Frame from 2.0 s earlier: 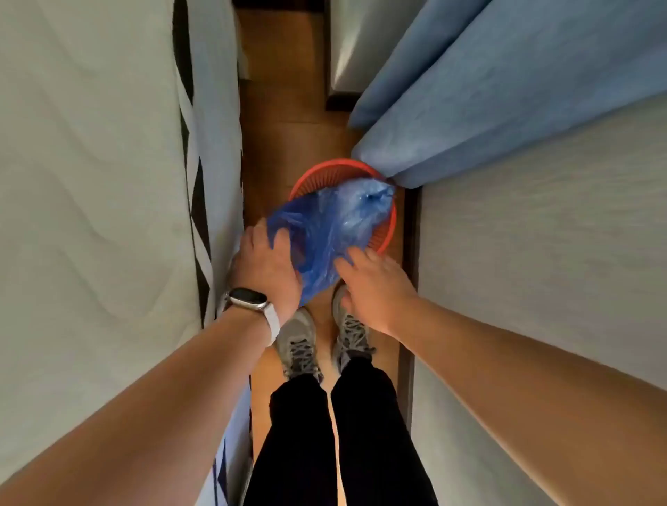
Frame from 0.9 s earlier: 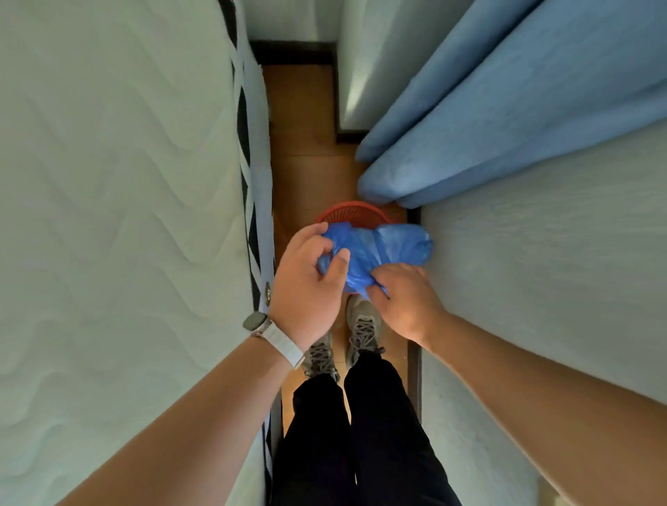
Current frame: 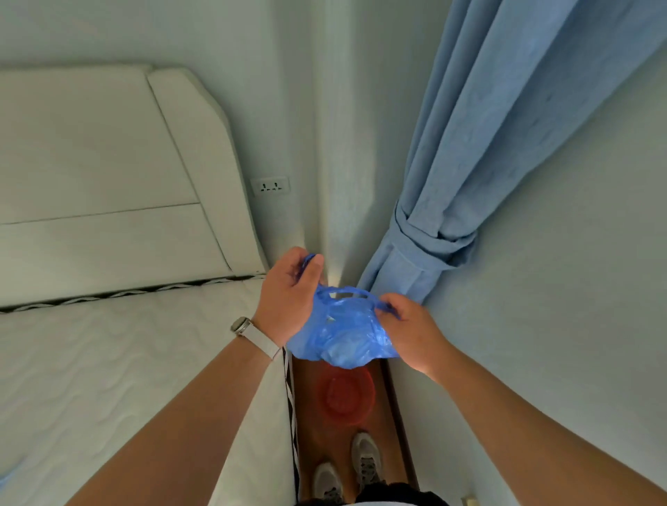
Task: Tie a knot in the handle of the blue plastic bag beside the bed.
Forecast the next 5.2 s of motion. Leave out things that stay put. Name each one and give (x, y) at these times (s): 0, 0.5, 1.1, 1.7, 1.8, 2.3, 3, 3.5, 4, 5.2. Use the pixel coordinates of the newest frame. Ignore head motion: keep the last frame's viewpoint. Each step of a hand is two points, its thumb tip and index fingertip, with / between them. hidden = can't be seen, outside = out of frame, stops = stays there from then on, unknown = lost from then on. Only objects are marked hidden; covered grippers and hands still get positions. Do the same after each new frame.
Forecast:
blue plastic bag: (344, 330) (359, 360) (358, 348) (389, 368) (389, 368) (374, 337) (379, 360) (367, 355) (359, 351) (378, 337)
left hand: (318, 258)/(316, 273) (353, 219)/(358, 234) (397, 198)/(424, 171) (417, 259)/(404, 208) (403, 274)/(403, 210) (366, 250)/(361, 228) (372, 241)/(370, 204) (364, 231)/(349, 250) (357, 214)/(344, 253) (290, 208)/(278, 214)
right hand: (376, 314)/(374, 323) (387, 249)/(384, 264) (371, 255)/(362, 269) (376, 218)/(346, 231) (377, 217)/(348, 229) (368, 207)/(357, 219) (360, 239)/(387, 268) (368, 270)/(366, 247) (371, 248)/(387, 229) (420, 180)/(414, 200)

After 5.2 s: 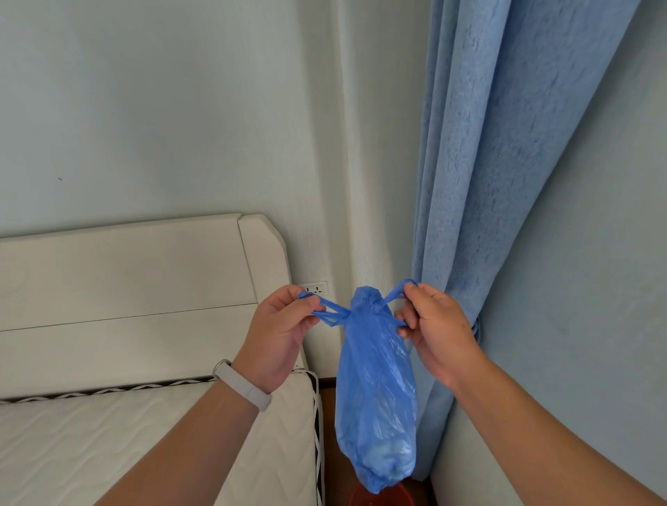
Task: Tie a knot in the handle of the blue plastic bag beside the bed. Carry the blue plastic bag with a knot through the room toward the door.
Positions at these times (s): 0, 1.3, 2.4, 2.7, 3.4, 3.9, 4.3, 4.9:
blue plastic bag: (376, 391) (342, 405) (345, 451) (326, 430) (307, 486) outside hidden hidden
left hand: (321, 304)/(314, 306) (296, 323)/(295, 322) (345, 335)/(349, 341) (329, 316)/(337, 321) (324, 368)/(331, 372) outside unknown
right hand: (403, 287)/(398, 299) (419, 303)/(426, 307) (351, 331)/(350, 343) (350, 371)/(352, 360) (325, 432)/(331, 416) outside outside unknown

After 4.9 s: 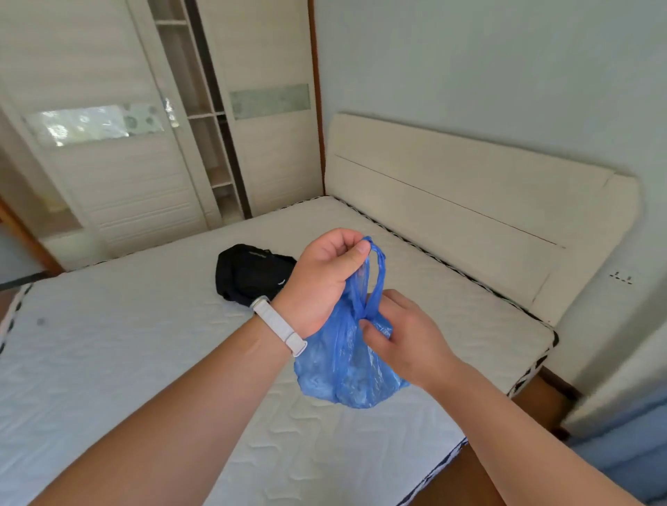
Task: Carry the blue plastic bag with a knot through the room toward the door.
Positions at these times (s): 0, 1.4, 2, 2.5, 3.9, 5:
blue plastic bag: (345, 355) hidden hidden hidden hidden outside

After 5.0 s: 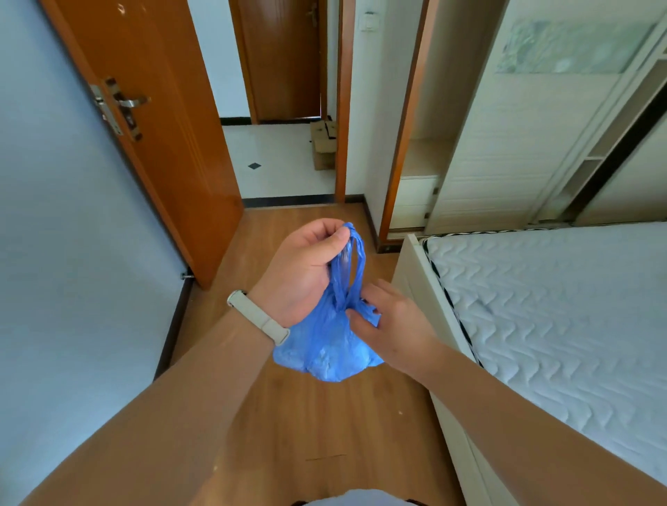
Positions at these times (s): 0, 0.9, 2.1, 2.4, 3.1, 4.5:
blue plastic bag: (329, 338) (272, 176) (262, 85) (266, 84) (296, 67) (352, 150)
left hand: (347, 233)/(356, 235) (284, 114)/(289, 118) (274, 46)/(276, 48) (278, 45)/(280, 47) (307, 38)/(308, 40) (360, 142)/(359, 138)
right hand: (352, 311)/(351, 305) (282, 171)/(280, 167) (275, 84)/(277, 87) (278, 82)/(280, 83) (304, 70)/(308, 74) (351, 157)/(352, 159)

